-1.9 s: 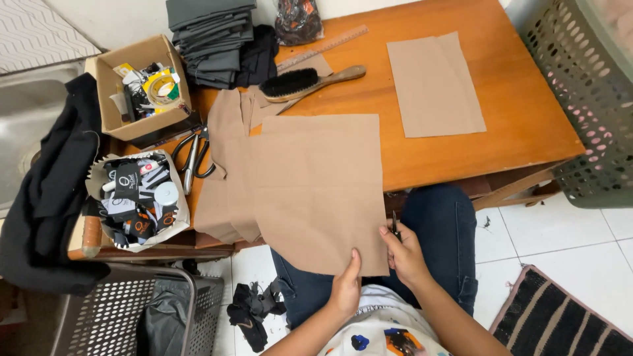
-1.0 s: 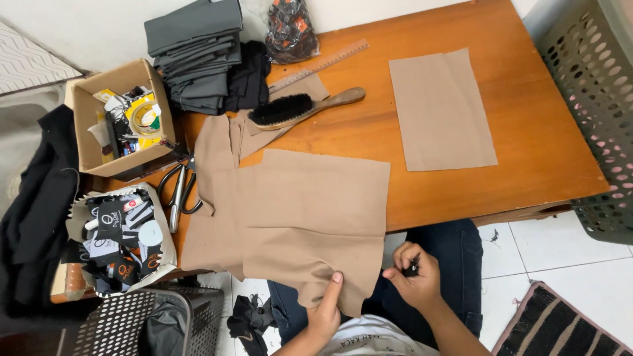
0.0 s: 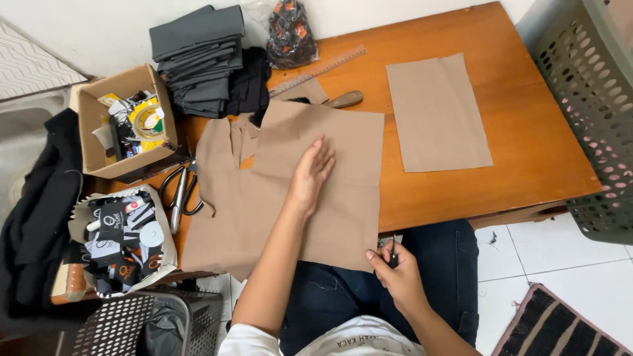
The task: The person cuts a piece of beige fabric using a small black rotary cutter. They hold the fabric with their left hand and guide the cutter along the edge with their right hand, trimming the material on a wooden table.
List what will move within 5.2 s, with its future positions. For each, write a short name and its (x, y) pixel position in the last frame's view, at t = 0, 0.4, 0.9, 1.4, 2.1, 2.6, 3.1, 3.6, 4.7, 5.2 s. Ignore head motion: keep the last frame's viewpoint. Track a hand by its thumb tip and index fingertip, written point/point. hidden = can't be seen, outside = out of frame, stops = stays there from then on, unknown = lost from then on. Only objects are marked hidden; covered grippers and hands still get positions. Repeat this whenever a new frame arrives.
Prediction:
large square beige fabric piece: (316, 185) (319, 182) (327, 185) (331, 184) stops
small black cutter: (394, 254) (410, 259) (434, 264) (421, 285) (416, 285) stops
left hand: (315, 145)/(321, 135) (356, 315)/(358, 316) (388, 255)/(374, 237) (405, 254)/(395, 244) (413, 269)/(402, 252) (411, 270)/(400, 253) (411, 268)/(402, 253) (412, 261)/(403, 249) (411, 264)/(412, 266) (411, 266)/(412, 268)
right hand: (369, 253)/(388, 262) (384, 261)/(404, 267) (405, 267)/(428, 274) (424, 268)/(413, 286) (422, 271)/(407, 287) (421, 271)/(409, 290) (420, 270)/(409, 291) (420, 269)/(406, 285) (417, 273)/(405, 288) (417, 273)/(408, 288)

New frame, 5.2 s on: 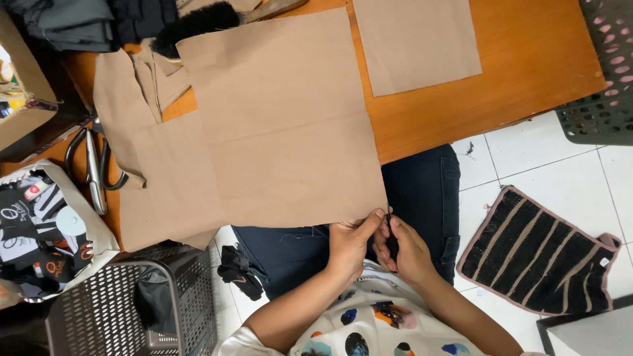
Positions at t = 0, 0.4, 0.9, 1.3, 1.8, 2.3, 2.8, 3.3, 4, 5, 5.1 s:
small black cutter: (391, 233) (390, 234) (390, 233) (394, 232) (403, 213) (405, 210) (415, 206) (402, 209) (385, 234) stops
left hand: (386, 213)/(387, 216) (385, 214)/(387, 216) (386, 216)/(389, 216) (382, 214)/(380, 200) (380, 215)/(376, 200) (373, 205)/(373, 209) (373, 211)/(373, 211) (378, 214)/(374, 208) (381, 209)/(379, 221) (377, 206)/(378, 226) (378, 206)/(378, 227)
right hand: (393, 218)/(383, 235) (392, 216)/(382, 234) (393, 217)/(383, 235) (399, 218)/(386, 235) (384, 211)/(382, 207) (390, 204)/(386, 205) (395, 202)/(393, 198) (383, 211)/(381, 208) (390, 219)/(375, 236) stops

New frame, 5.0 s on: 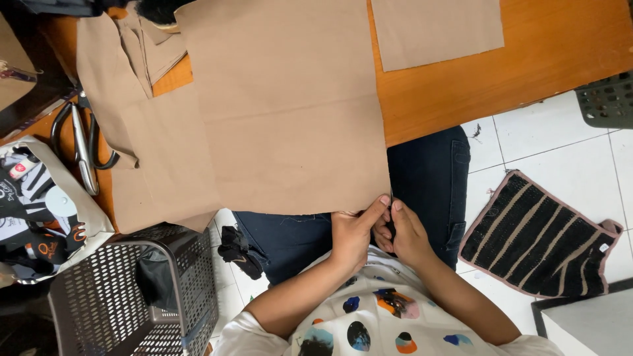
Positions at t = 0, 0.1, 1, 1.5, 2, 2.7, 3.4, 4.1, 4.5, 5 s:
small black cutter: (392, 218) (392, 217) (392, 216) (391, 215) (390, 216) (391, 206) stops
left hand: (385, 189)/(385, 209) (385, 189)/(385, 211) (388, 196)/(386, 209) (387, 195)/(384, 200) (386, 197)/(384, 198) (363, 185)/(360, 177) (373, 189)/(374, 194) (387, 204)/(374, 183) stops

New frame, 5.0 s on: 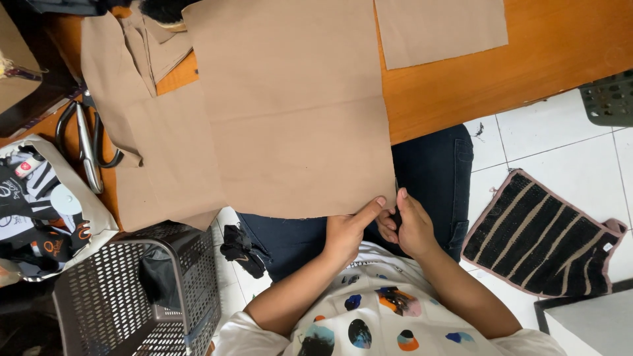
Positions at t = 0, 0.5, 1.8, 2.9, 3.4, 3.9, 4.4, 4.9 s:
small black cutter: (397, 203) (397, 201) (397, 195) (396, 196) (396, 195) (397, 193) stops
right hand: (402, 188)/(383, 210) (403, 188)/(385, 210) (402, 185)/(376, 202) stops

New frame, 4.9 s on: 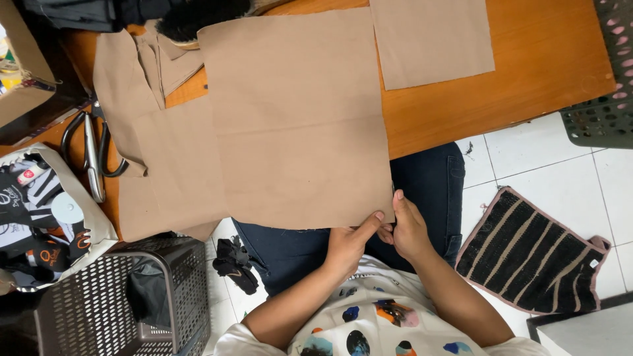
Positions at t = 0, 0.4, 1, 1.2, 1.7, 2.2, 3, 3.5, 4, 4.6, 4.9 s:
right hand: (399, 193)/(372, 214) (400, 192)/(373, 213) (399, 188)/(374, 211) (399, 188)/(372, 212) (400, 185)/(375, 207) (401, 183)/(376, 205) (398, 180)/(373, 205) (400, 182)/(379, 207) (398, 180)/(374, 206) stops

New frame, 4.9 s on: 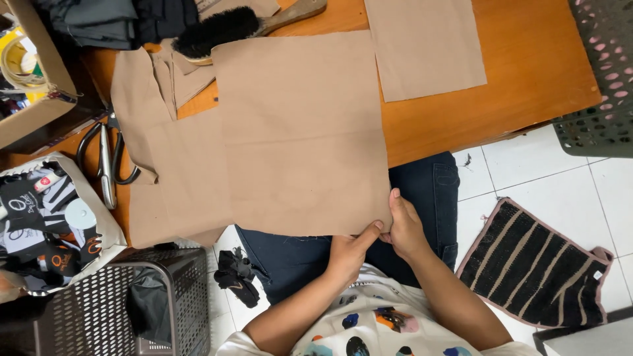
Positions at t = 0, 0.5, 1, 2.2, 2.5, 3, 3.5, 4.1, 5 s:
large square beige fabric piece: (304, 136) (304, 135) (288, 141) (273, 123) (273, 125) (278, 129) (276, 130) (278, 129) (285, 129)
small black cutter: (391, 202) (399, 206) (400, 204) (388, 193) (391, 200) (393, 214) (390, 206) (390, 214) (380, 202)
left hand: (384, 223)/(370, 202) (379, 258)/(385, 263) (346, 157)/(343, 114) (377, 257)/(357, 265) (354, 222)/(350, 204) (363, 200)/(362, 210) (363, 205)/(366, 212) (365, 205)/(365, 208) (371, 213)/(374, 228)
right hand: (395, 187)/(371, 214) (381, 203)/(383, 212) (382, 198)/(382, 208) (367, 195)/(366, 181) (370, 201)/(370, 202) (395, 201)/(378, 217) (373, 206)/(372, 211) (388, 204)/(374, 213) (384, 188)/(359, 201)

